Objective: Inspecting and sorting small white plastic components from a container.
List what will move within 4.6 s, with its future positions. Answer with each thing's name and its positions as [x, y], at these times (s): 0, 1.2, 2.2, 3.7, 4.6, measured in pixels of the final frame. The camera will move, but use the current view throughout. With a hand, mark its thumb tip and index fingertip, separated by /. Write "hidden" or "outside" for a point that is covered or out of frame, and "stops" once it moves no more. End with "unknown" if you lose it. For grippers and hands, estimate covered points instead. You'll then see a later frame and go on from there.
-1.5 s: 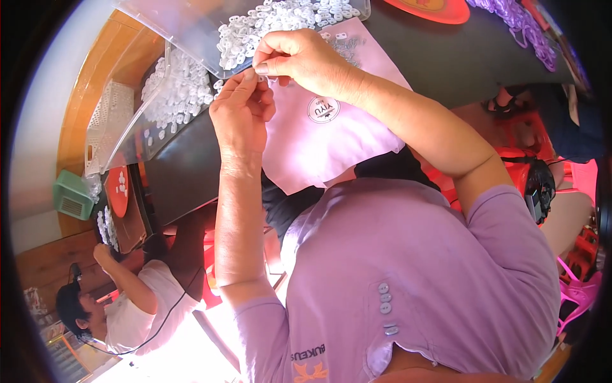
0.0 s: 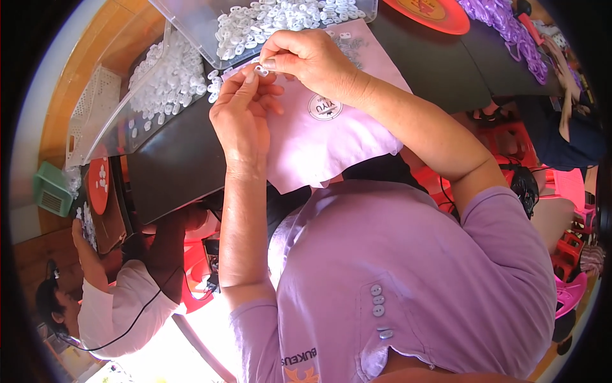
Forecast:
left hand: [254, 73]/[259, 70] [244, 72]/[264, 76] [281, 96]/[279, 90] [255, 74]/[260, 74] [251, 73]/[257, 75]
right hand: [265, 62]/[267, 61] [268, 59]/[267, 56] [270, 46]/[267, 43] [264, 63]/[267, 61] [266, 64]/[269, 60]

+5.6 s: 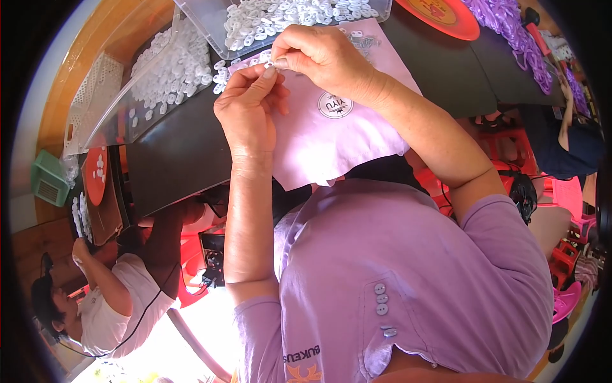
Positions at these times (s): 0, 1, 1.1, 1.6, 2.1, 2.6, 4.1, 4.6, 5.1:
left hand: [267, 68]/[270, 68] [266, 68]/[271, 70] [267, 69]/[272, 72] [268, 68]/[274, 72] [289, 114]/[286, 110] [282, 104]/[277, 101] [267, 100]/[266, 98] [253, 71]/[254, 72] [258, 72]/[258, 73]
right hand: [278, 58]/[280, 53] [278, 55]/[280, 49] [278, 57]/[280, 51] [278, 60]/[276, 57] [285, 48]/[281, 47] [286, 58]/[281, 54] [298, 76]/[297, 70] [302, 84]/[292, 78] [287, 62]/[288, 58]

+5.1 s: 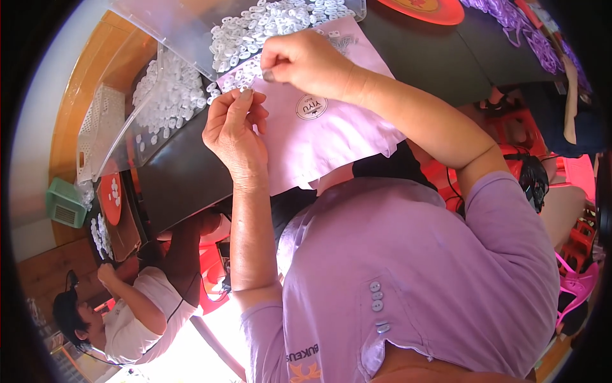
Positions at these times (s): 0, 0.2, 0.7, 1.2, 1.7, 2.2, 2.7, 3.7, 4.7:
small white plastic component: [245, 88] [247, 88] [249, 88] [248, 88] [253, 85] [261, 88] [263, 92] [264, 104] hidden
left hand: [244, 93]/[244, 93] [246, 92]/[247, 93] [247, 92]/[250, 93] [247, 91]/[250, 93] [253, 90]/[253, 89] [268, 93]/[253, 79] [277, 95]/[258, 84] [284, 104]/[255, 100] [162, 92]/[150, 105]
right hand: [272, 78]/[271, 73] [264, 73]/[264, 71] [263, 74]/[261, 72] [260, 75]/[260, 72] [261, 79]/[258, 78] [259, 81]/[261, 85] [259, 86]/[273, 95] [262, 100]/[278, 108] [258, 59]/[270, 71]

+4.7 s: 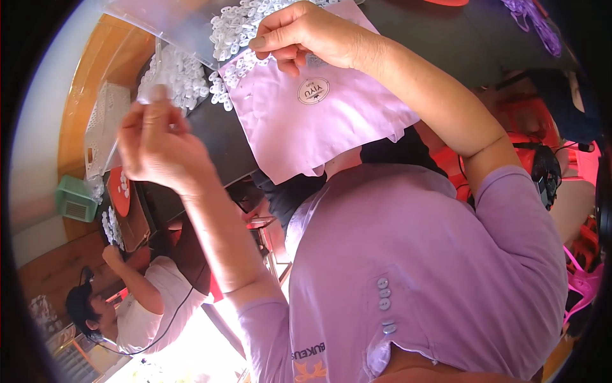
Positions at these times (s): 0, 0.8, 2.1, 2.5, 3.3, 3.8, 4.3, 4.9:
left hand: [158, 88]/[146, 102] [266, 66]/[264, 65] [243, 61]/[250, 63] [242, 57]/[252, 63] [258, 76]/[253, 73] [254, 72]/[254, 69] [248, 75]/[251, 71] [253, 74]/[253, 70]
right hand: [251, 48]/[265, 58] [264, 10]/[278, 21] [254, 57]/[244, 51] [251, 52]/[253, 55] [259, 49]/[261, 51] [252, 65]/[256, 65] [259, 60]/[260, 58] [260, 61]/[261, 59]

